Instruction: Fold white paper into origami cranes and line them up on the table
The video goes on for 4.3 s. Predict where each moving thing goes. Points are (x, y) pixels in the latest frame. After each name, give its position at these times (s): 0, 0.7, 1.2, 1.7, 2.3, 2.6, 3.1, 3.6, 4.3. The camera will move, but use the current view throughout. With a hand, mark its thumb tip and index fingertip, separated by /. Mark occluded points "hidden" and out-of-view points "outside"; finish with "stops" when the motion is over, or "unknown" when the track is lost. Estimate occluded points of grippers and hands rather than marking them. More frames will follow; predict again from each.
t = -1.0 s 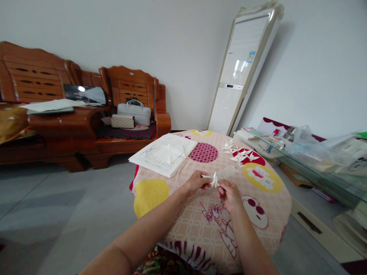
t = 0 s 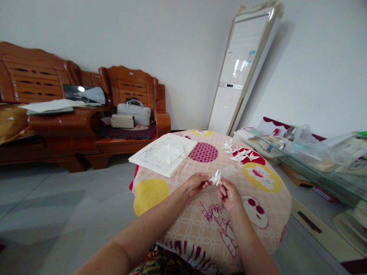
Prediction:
right hand: (221, 178)/(223, 187) (222, 177)/(224, 188) (221, 178)/(222, 187) (221, 177)/(224, 187) (219, 179)/(220, 187) (222, 181)/(218, 180) (219, 185)/(215, 186) stops

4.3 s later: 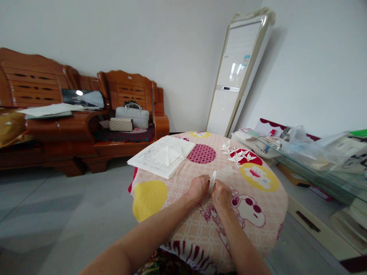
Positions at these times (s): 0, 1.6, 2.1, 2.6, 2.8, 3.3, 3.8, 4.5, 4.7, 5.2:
left hand: (206, 182)/(208, 183) (208, 185)/(211, 182) (207, 186)/(211, 182) (208, 183)/(211, 181) (207, 184)/(210, 182) (208, 184)/(211, 175) (209, 173)/(210, 174) (208, 178)/(208, 171) stops
right hand: (218, 186)/(214, 187) (216, 183)/(211, 186) (210, 181)/(214, 175) unknown

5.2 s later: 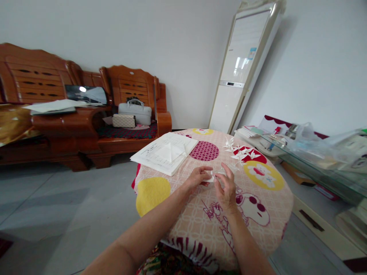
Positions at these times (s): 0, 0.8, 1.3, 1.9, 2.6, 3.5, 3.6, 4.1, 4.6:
left hand: (212, 177)/(213, 170) (210, 171)/(210, 168) (214, 175)/(214, 176) (216, 177)/(215, 179) (217, 178)/(215, 180) (208, 166)/(209, 174) (210, 168)/(210, 178) (212, 173)/(209, 178) (212, 176)/(209, 182)
right hand: (217, 179)/(213, 176) (218, 177)/(215, 176) (218, 177)/(214, 175) (219, 176)/(216, 177) (219, 176)/(216, 177) (223, 175)/(219, 173) (223, 174)/(219, 172) (225, 174)/(221, 172) (223, 174)/(221, 176)

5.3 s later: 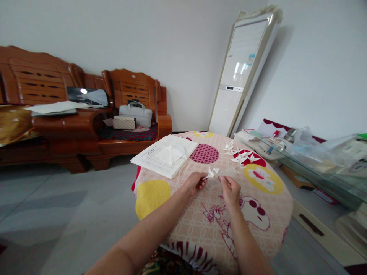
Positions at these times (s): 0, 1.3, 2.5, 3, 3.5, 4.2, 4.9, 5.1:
white origami crane: (213, 174) (251, 170) hidden hidden (253, 161) stops
left hand: (209, 174)/(206, 180) (217, 190)/(214, 197) (216, 195)/(214, 200) (216, 194)/(213, 199) (216, 195)/(212, 199) (189, 169)/(190, 173) (173, 162)/(172, 161) (173, 162)/(172, 162)
right hand: (222, 177)/(219, 179) (254, 170)/(257, 172) unknown

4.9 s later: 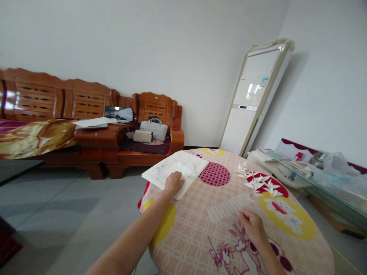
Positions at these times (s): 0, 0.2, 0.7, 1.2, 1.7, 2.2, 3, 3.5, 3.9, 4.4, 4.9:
white square paper sheet: (181, 170) (183, 170) (184, 169) (176, 169) (218, 204) (226, 215) (230, 208) (233, 202) (229, 211) stops
left hand: (182, 180)/(181, 179) (182, 180)/(181, 180) (181, 178)/(180, 180) (176, 174)/(176, 176) (209, 217)/(205, 222) (207, 220)/(213, 224) (234, 197)/(235, 196) (220, 203)/(227, 197) (220, 221)/(221, 223) (216, 212)/(215, 215) (219, 203)/(216, 206)
right hand: (238, 212)/(243, 225) (238, 212)/(243, 224) (239, 211)/(243, 224) (238, 212)/(243, 224) (238, 212)/(242, 225) (239, 212)/(242, 222) (237, 213)/(235, 211) (251, 221)/(239, 210) (237, 229)/(229, 230) (237, 216)/(243, 223) (238, 211)/(243, 220)

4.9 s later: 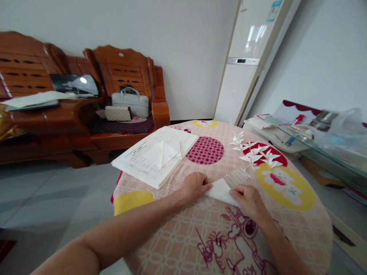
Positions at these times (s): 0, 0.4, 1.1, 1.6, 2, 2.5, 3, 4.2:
white square paper sheet: (221, 192) (221, 191) (220, 191) (220, 191) (220, 191) (222, 191) (227, 194) (229, 195)
left hand: (209, 185)/(206, 187) (210, 184)/(207, 186) (207, 186)/(209, 185) (203, 191)/(214, 188) (202, 191)/(214, 189) (211, 192)/(217, 191) (213, 193)/(224, 192) (218, 203)/(237, 204)
right hand: (231, 191)/(237, 200) (232, 190)/(236, 199) (232, 190)/(236, 200) (232, 190)/(235, 199) (232, 191)/(236, 199) (232, 190)/(235, 199) (237, 195)/(236, 198) (247, 205)/(246, 205)

